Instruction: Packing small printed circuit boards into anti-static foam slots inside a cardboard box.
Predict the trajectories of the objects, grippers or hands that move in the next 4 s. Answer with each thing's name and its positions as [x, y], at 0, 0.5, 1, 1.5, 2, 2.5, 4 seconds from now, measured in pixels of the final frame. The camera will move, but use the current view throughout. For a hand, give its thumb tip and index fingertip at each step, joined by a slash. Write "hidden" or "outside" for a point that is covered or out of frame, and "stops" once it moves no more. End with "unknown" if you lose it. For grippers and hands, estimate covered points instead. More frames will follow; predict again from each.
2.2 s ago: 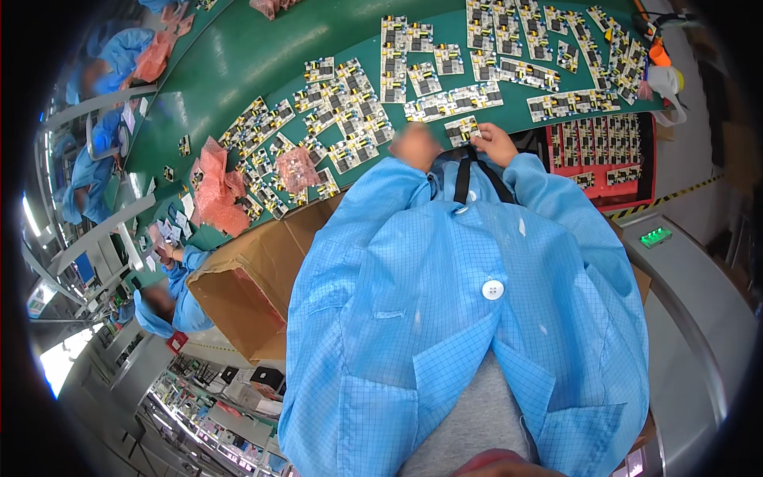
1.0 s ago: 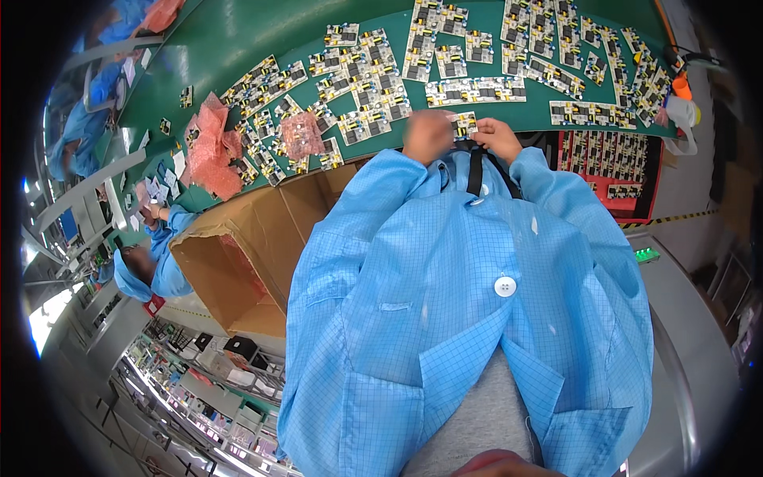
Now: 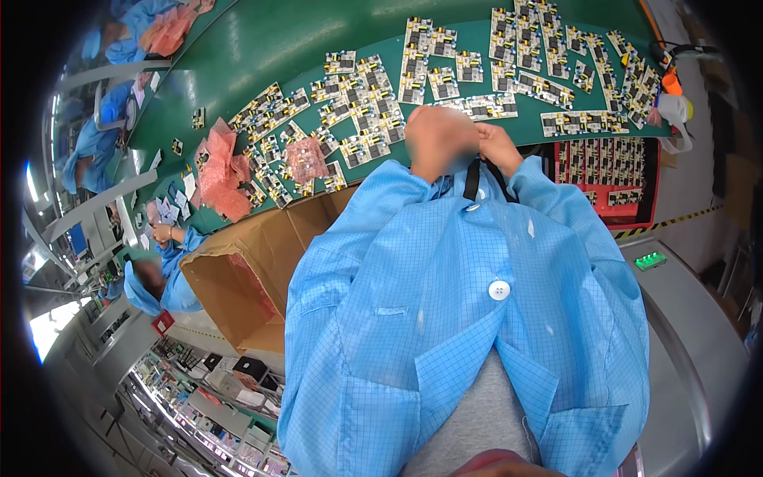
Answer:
small circuit board: [448, 132] [441, 125] [412, 135] [386, 126] [308, 154] [305, 156] hidden
pink bubble-wrap bag: hidden [432, 125] [406, 136] [381, 126] [306, 154] stops
left hand: [458, 137]/[455, 132] [418, 119]/[402, 107] [401, 136]/[398, 126] [390, 142]/[365, 122] [321, 156]/[296, 162] [321, 157]/[294, 160] [256, 173]/[250, 174]
right hand: [465, 139]/[463, 133] [457, 133]/[450, 127] [433, 128]/[432, 129] [405, 123]/[405, 119] [437, 108]/[435, 107] [472, 110]/[470, 111] [452, 95]/[477, 76]

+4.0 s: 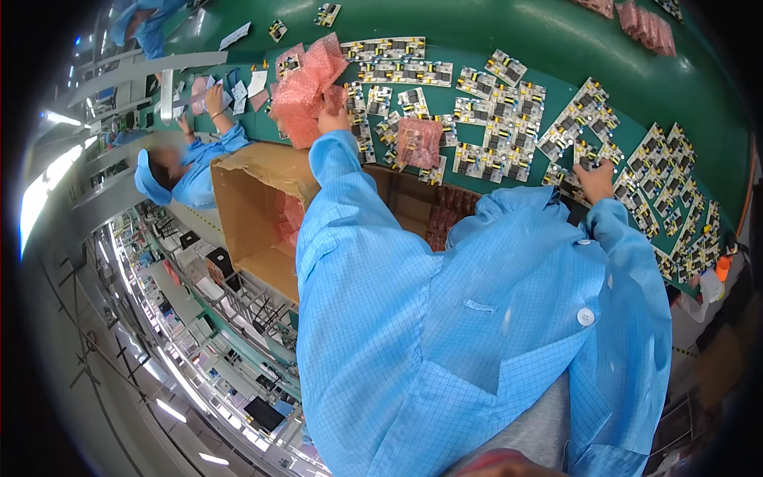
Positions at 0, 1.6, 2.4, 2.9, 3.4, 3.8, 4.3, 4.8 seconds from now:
small circuit board: [587, 156] [569, 218] [570, 216] [579, 221] [571, 220] stops
pink bubble-wrap bag: [333, 100] [537, 196] hidden hidden [536, 190] [540, 194] [546, 199] [552, 204]
left hand: [344, 108]/[337, 105] [544, 209]/[545, 200] [548, 207]/[549, 199] [551, 205]/[549, 200] [549, 206]/[547, 201] [549, 211]/[549, 205] stops
right hand: [578, 167]/[604, 164] [561, 212]/[578, 214] [575, 209]/[577, 211] [582, 225]/[582, 221] [569, 227]/[572, 220] [567, 227]/[569, 221] [568, 228]/[570, 223] [569, 218]/[570, 217]

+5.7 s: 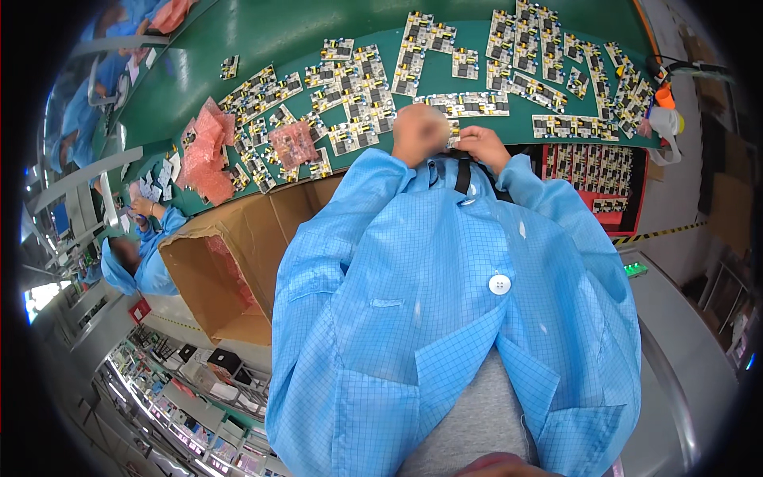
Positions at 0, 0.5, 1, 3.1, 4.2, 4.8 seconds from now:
small circuit board: [452, 132] hidden hidden [430, 116] [358, 94] [343, 150]
pink bubble-wrap bag: hidden hidden hidden [427, 116] [358, 94] [342, 151]
left hand: [440, 133]/[440, 127] [448, 130]/[447, 124] [441, 122]/[439, 116] [442, 120]/[441, 96] [406, 100]/[396, 90] [346, 158]/[341, 147]
right hand: [457, 142]/[459, 139] [458, 136]/[460, 133] [458, 127]/[459, 123] [458, 128]/[445, 115] [379, 83]/[375, 84] [350, 141]/[348, 132]

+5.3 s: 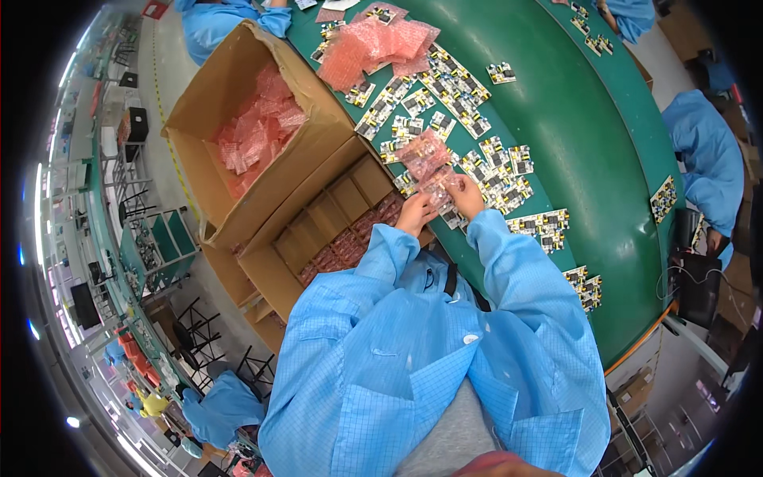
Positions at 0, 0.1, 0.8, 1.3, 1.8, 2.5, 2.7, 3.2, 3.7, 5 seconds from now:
small circuit board: [501, 73] [501, 73] [506, 81] [535, 188] [531, 233] [498, 264] [492, 280] [494, 311] [490, 308] [498, 305]
pink bubble-wrap bag: hidden hidden hidden hidden [344, 72] [353, 63] [429, 95] [471, 265] [460, 249] [465, 254]
left hand: [428, 197]/[431, 196] [430, 197]/[434, 196] [394, 136]/[397, 131] [374, 72]/[360, 67] [362, 77]/[350, 76] [363, 68]/[354, 66] [440, 127]/[438, 110] [458, 281]/[469, 273] [461, 271]/[466, 260] [469, 262]/[469, 249]
right hand: [447, 186]/[451, 181] [456, 182]/[461, 176] [500, 92]/[531, 84] [538, 199]/[546, 201] [528, 243]/[541, 241] [492, 267]/[503, 260] [478, 280]/[490, 265] [467, 302]/[496, 291] [472, 300]/[494, 284] [476, 303]/[498, 294]

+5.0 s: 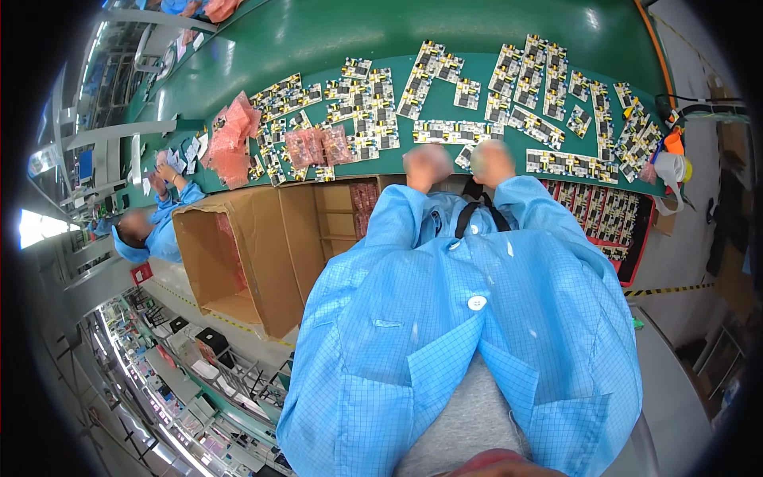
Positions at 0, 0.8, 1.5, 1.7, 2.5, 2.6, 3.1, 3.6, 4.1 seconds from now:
small circuit board: [467, 156] [472, 156] [457, 157] [456, 157] [457, 158] [457, 153] [417, 159] [351, 128] [297, 153]
pink bubble-wrap bag: [426, 160] [424, 161] [422, 162] [422, 161] [434, 158] [434, 154] [394, 157] [325, 137] [288, 158]
left hand: [433, 161]/[426, 154] [440, 162]/[437, 159] [435, 159]/[434, 159] [435, 160]/[434, 160] [439, 164]/[437, 162] [437, 164]/[435, 161] [403, 162]/[400, 159] [338, 144]/[333, 145] [296, 166]/[293, 166]
right hand: [478, 179]/[483, 152] [475, 167]/[480, 153] [464, 167]/[470, 152] [463, 170]/[469, 154] [460, 167]/[463, 152] [458, 168]/[461, 151] [422, 168]/[426, 148] [354, 142]/[359, 116] [309, 164]/[311, 138]

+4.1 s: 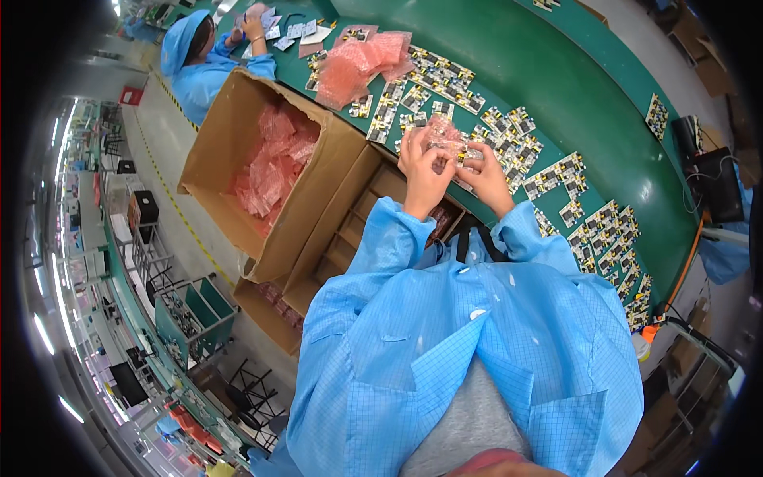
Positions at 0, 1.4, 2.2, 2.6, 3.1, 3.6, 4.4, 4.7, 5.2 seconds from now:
small circuit board: [455, 151] [449, 171] [461, 162] hidden hidden hidden hidden hidden hidden
pink bubble-wrap bag: [442, 147] [444, 173] [461, 162] hidden hidden hidden hidden hidden hidden
bunch of circuit boards in pink bags: [441, 128] [441, 128] [449, 151] [443, 147] [441, 152] [443, 144] [455, 174] [456, 205] [457, 255]
left hand: [451, 163]/[447, 160] [433, 163]/[440, 160] [446, 154]/[424, 127] [441, 149]/[416, 127] [434, 151]/[409, 133] [434, 148]/[416, 134] [411, 189]/[426, 162] [432, 233]/[435, 188] [433, 284]/[449, 230]
right hand: [456, 169]/[468, 147] [472, 167]/[475, 152] [455, 165]/[470, 161] [454, 159]/[469, 155] [456, 158]/[457, 155] [452, 145]/[445, 141] [485, 169]/[469, 152] [479, 215]/[490, 181] [496, 288]/[487, 220]

